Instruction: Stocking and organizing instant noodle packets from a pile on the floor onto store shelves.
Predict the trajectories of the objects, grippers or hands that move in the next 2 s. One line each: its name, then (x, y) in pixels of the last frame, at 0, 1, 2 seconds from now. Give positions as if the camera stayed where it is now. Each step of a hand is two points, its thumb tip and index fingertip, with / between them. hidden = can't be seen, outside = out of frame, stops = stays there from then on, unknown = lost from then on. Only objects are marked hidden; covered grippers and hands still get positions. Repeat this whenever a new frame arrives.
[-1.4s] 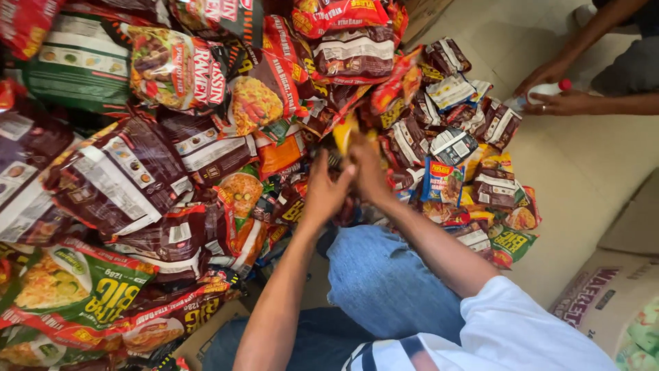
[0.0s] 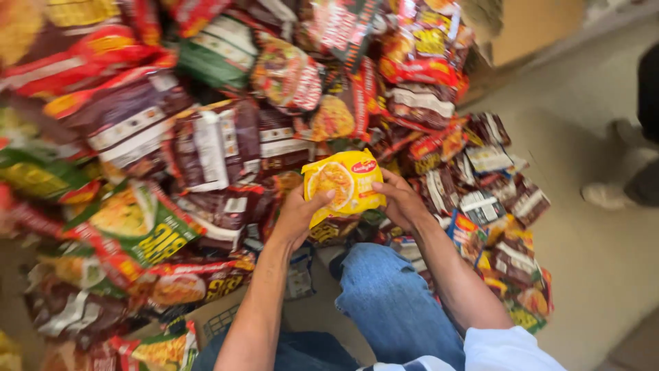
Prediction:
yellow Lucky Me noodle packet: (343, 185) (10, 278) outside
left hand: (330, 191)/(334, 181) outside outside
right hand: (374, 185)/(362, 170) (61, 258)/(43, 223) outside

